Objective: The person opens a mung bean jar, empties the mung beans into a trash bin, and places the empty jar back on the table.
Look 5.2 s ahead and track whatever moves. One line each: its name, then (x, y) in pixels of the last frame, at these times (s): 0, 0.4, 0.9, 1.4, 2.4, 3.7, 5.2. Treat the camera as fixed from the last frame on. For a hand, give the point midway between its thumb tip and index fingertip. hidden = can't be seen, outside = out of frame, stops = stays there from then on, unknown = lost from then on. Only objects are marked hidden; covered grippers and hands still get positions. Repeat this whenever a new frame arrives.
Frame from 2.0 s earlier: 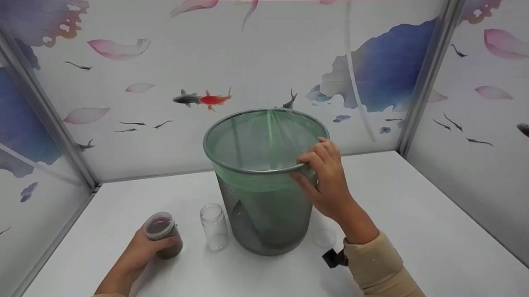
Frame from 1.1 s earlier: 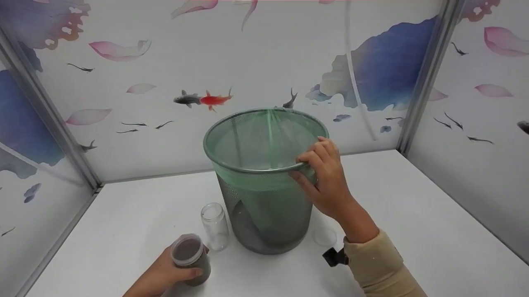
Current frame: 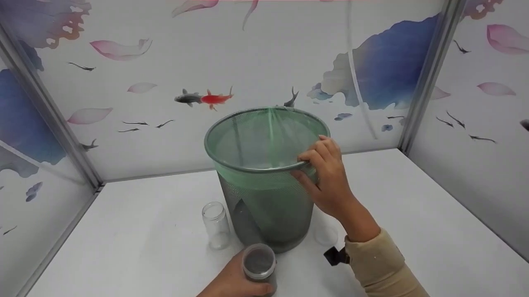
clear jar of mung beans: (260, 272) (273, 270) (274, 266) (274, 266) (274, 269) stops
translucent lid of the mung bean jar: (259, 261) (273, 257) (274, 252) (274, 252) (274, 255) (275, 258) (274, 260)
left hand: (275, 268) (289, 265) (287, 260) (288, 258) (291, 264) stops
right hand: (298, 166) (298, 166) (298, 166) (298, 167) (272, 243) (263, 258) (264, 261)

